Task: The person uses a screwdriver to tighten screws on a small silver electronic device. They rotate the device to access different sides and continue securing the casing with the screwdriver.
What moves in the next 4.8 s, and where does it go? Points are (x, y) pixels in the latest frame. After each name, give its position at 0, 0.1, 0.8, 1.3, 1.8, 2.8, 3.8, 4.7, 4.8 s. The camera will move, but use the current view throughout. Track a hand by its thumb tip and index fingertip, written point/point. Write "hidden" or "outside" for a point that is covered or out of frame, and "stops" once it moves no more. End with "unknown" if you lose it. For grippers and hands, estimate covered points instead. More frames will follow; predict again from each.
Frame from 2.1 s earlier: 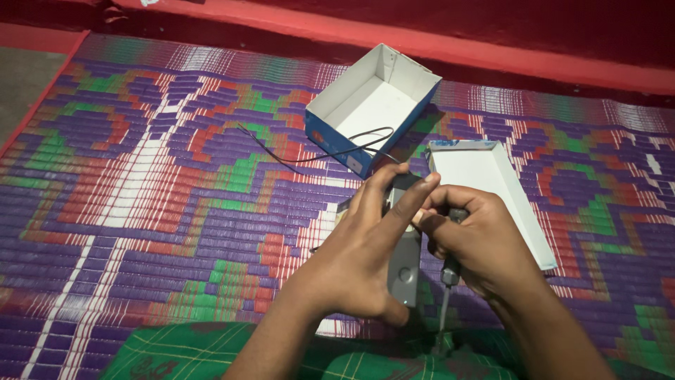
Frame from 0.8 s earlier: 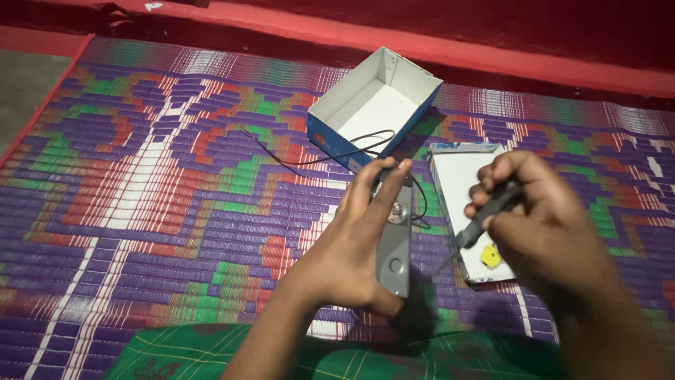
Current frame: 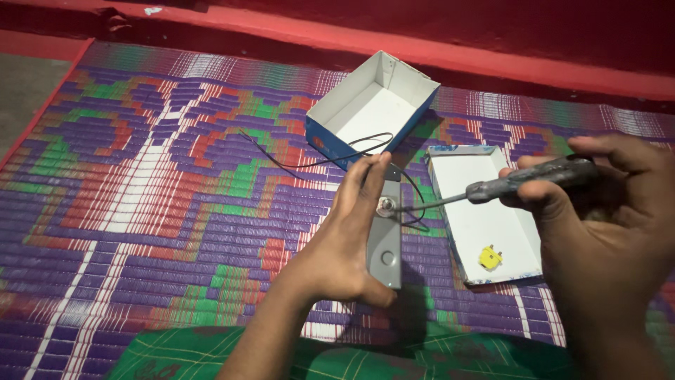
dark-handled screwdriver: (490, 190) (490, 186) (487, 188) (477, 192) (496, 185) (485, 190) (481, 194) stops
right hand: (528, 178)/(579, 150) (524, 172)/(581, 152) (519, 172)/(576, 158) (521, 185)/(557, 159) (553, 173)/(590, 154) (539, 179)/(573, 159) (530, 191)/(569, 169) (522, 209)/(569, 186) (527, 207)/(573, 187)

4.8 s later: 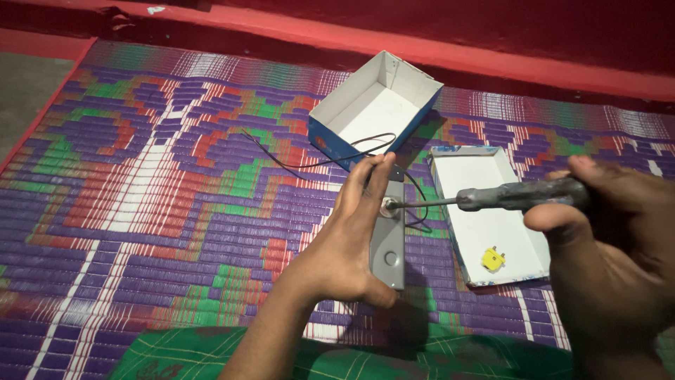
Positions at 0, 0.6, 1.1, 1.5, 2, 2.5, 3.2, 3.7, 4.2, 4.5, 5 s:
silver electronic device with black wire: (389, 229) (388, 229) (387, 227) (388, 228) (387, 229) (386, 232) (392, 243) (394, 247) stops
dark-handled screwdriver: (484, 198) (479, 201) (472, 200) (474, 202) (514, 171) (454, 239) (446, 277) (436, 275) (436, 272) (438, 272) (470, 265)
left hand: (386, 300)/(384, 151) (387, 298)/(384, 151) (386, 298)/(380, 149) (387, 298)/(382, 150) (386, 301)/(380, 152) (387, 303)/(374, 152) (394, 312)/(386, 169) (397, 320)/(379, 168) (398, 324)/(381, 176) (398, 323)/(386, 181) (405, 323)/(391, 178)
right hand: (530, 209)/(577, 189) (518, 216)/(575, 194) (539, 228)/(552, 188) (555, 226)/(558, 185) (593, 181)/(610, 163) (418, 266)/(424, 171) (392, 307)/(419, 171) (410, 306)/(407, 185) (416, 307)/(405, 184) (415, 307)/(405, 183) (417, 239)/(413, 225)

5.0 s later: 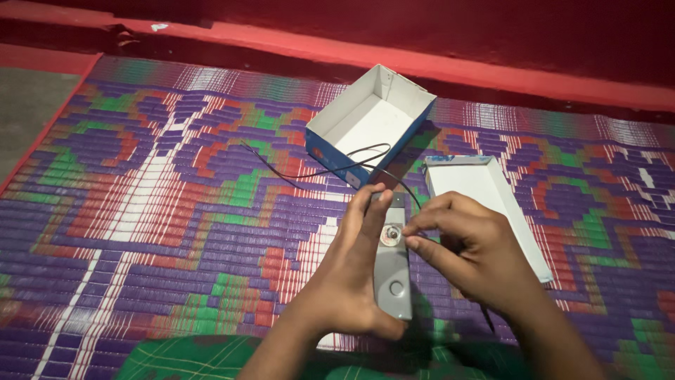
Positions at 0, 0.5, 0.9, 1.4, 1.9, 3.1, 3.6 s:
dark-handled screwdriver: (464, 272) (453, 294) (443, 296) (441, 289) (444, 283) (493, 200) (480, 204)
left hand: (401, 330)/(387, 188) (408, 337)/(410, 196) (409, 335)/(412, 197) (400, 323)/(392, 177) stops
right hand: (413, 247)/(409, 233) (406, 239)/(407, 235) (405, 236)/(419, 235) (409, 224)/(409, 222) (406, 236)/(401, 223) (514, 188)/(562, 152) (491, 200)/(535, 157)

